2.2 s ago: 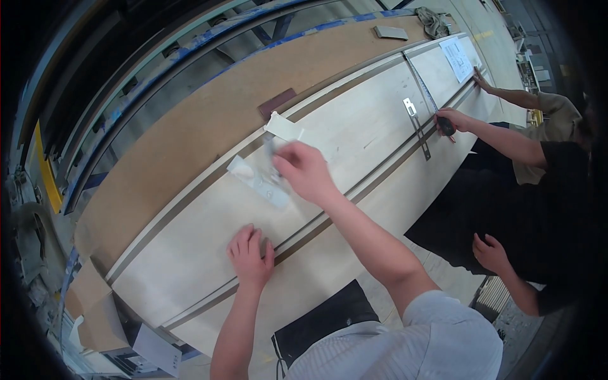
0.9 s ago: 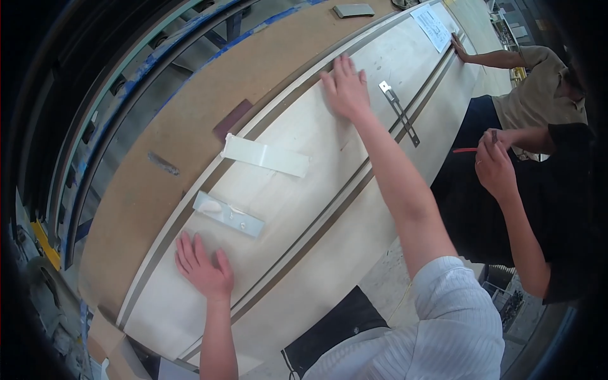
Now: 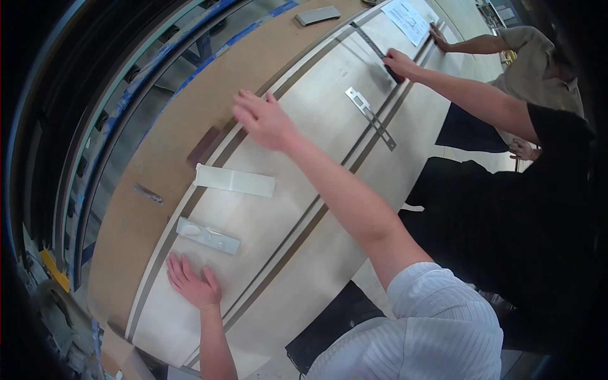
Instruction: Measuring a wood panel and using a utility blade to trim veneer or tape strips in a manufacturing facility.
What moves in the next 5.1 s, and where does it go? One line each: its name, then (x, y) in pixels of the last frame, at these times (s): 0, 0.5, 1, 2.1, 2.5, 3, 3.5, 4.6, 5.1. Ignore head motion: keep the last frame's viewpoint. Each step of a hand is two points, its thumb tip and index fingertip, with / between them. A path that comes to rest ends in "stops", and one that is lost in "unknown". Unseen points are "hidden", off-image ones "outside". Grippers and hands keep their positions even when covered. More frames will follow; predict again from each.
cream veneer strip: (235, 180) (235, 180) (235, 180) (235, 180) (235, 180) (235, 180) (235, 180) (244, 189) (266, 315)
right hand: (242, 116)/(243, 100) (312, 232)/(322, 213) (309, 230)/(320, 211) (308, 231)/(319, 213) (309, 231)/(320, 212) (310, 228)/(320, 210) (239, 252)/(242, 225) (243, 208)/(250, 200) (259, 316)/(251, 310)

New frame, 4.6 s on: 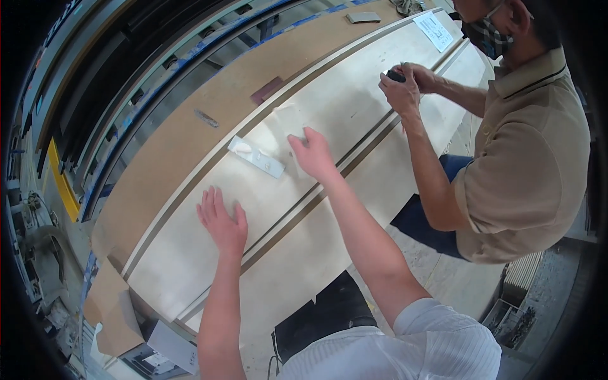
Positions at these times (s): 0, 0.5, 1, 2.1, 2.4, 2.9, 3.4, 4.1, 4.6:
metal utility blade: (206, 118) (206, 118) (206, 118) (206, 118) (206, 115) (199, 209) (345, 319) outside (447, 373)
cream veneer strip: (294, 128) (298, 232) (284, 251) (254, 303) (255, 323) (259, 330) (328, 330) outside outside
left hand: (237, 205)/(222, 189) (276, 225)/(270, 219) (253, 232)/(258, 232) (236, 288)/(237, 281) (239, 312)/(238, 308) (243, 317)/(242, 310) (330, 314)/(328, 301) outside/(418, 367) outside/(441, 369)
right hand: (290, 141)/(297, 139) (291, 230)/(283, 225) (293, 252)/(283, 251) (213, 131)/(219, 119) (215, 125)/(222, 116) (220, 213)/(218, 209) (358, 320)/(358, 324) outside (450, 370)/(443, 373)

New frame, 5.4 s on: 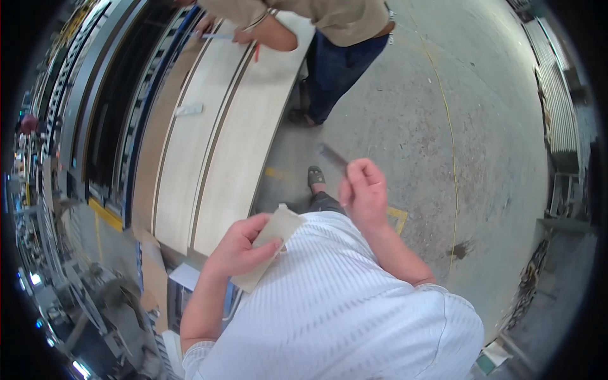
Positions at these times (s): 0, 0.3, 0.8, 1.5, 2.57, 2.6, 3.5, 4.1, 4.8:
metal utility blade: (333, 158) (247, 236) (289, 203) (212, 218) (211, 236) (210, 238) (231, 299) (227, 293) (226, 294)
cream veneer strip: (268, 247) (245, 257) (243, 284) (201, 241) (207, 246) (205, 243) (246, 302) (235, 293) (233, 292)
left hand: (279, 242)/(284, 224) (254, 248)/(255, 229) (249, 277)/(254, 264) (187, 229)/(195, 219) (197, 242)/(202, 233) (198, 240)/(202, 231) (246, 305)/(245, 302) (235, 295)/(237, 293) (232, 295)/(237, 294)
right hand: (351, 165)/(346, 173) (272, 230)/(273, 237) (310, 208)/(305, 216) (240, 236)/(228, 230) (216, 212)/(213, 214) (212, 204)/(209, 206) (237, 296)/(242, 295) (231, 290)/(231, 287) (231, 291)/(230, 288)

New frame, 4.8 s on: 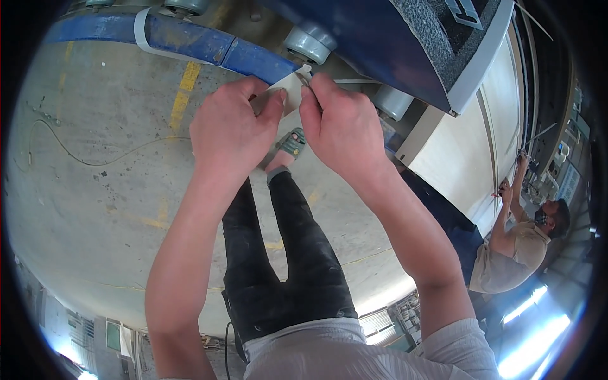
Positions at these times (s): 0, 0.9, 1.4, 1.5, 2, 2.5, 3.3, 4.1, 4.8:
metal utility blade: (305, 82) (300, 80) (300, 80) (299, 81) (301, 82) (308, 91) (320, 115) (360, 174) (375, 193)
cream veneer strip: (288, 96) (291, 97) (289, 106) (288, 107) (288, 108) (291, 109) (294, 97) (316, 198) (329, 200)
left hand: (280, 93)/(268, 98) (284, 82)/(272, 105) (285, 81)/(274, 102) (285, 80)/(273, 101) (285, 80)/(274, 101) (285, 83)/(274, 102) (287, 80)/(273, 101) (314, 187)/(309, 185) (327, 187)/(318, 183)
right hand: (305, 96)/(320, 100) (302, 99)/(315, 100) (302, 102)/(313, 99) (302, 102)/(313, 100) (304, 103)/(314, 102) (312, 115)/(320, 113) (320, 127)/(330, 129) (346, 192)/(340, 190) (359, 198)/(357, 200)

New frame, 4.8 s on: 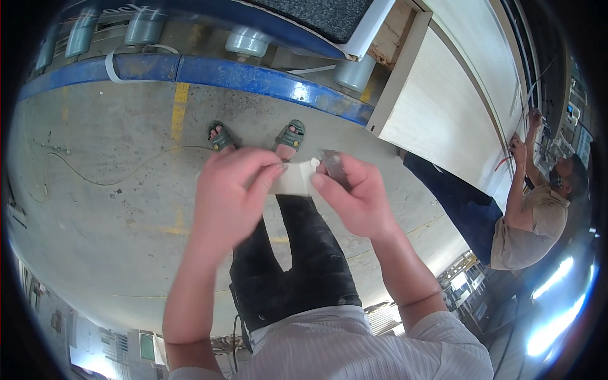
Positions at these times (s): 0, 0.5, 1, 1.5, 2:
metal utility blade: (333, 167) (319, 183) (332, 112) (321, 96) (396, 0)
cream veneer strip: (285, 180) (265, 196) (248, 209) (272, 202) (301, 189)
small cream veneer offcut: hidden hidden (313, 117) (303, 103) hidden
left hand: (280, 168)/(272, 166) (295, 187)/(286, 186) (234, 210)/(233, 212) (258, 204)/(255, 204) (292, 172)/(294, 147)
right hand: (316, 174)/(317, 177) (312, 188)/(320, 185) (317, 119)/(315, 126) (312, 105)/(314, 114) (391, 12)/(389, 12)

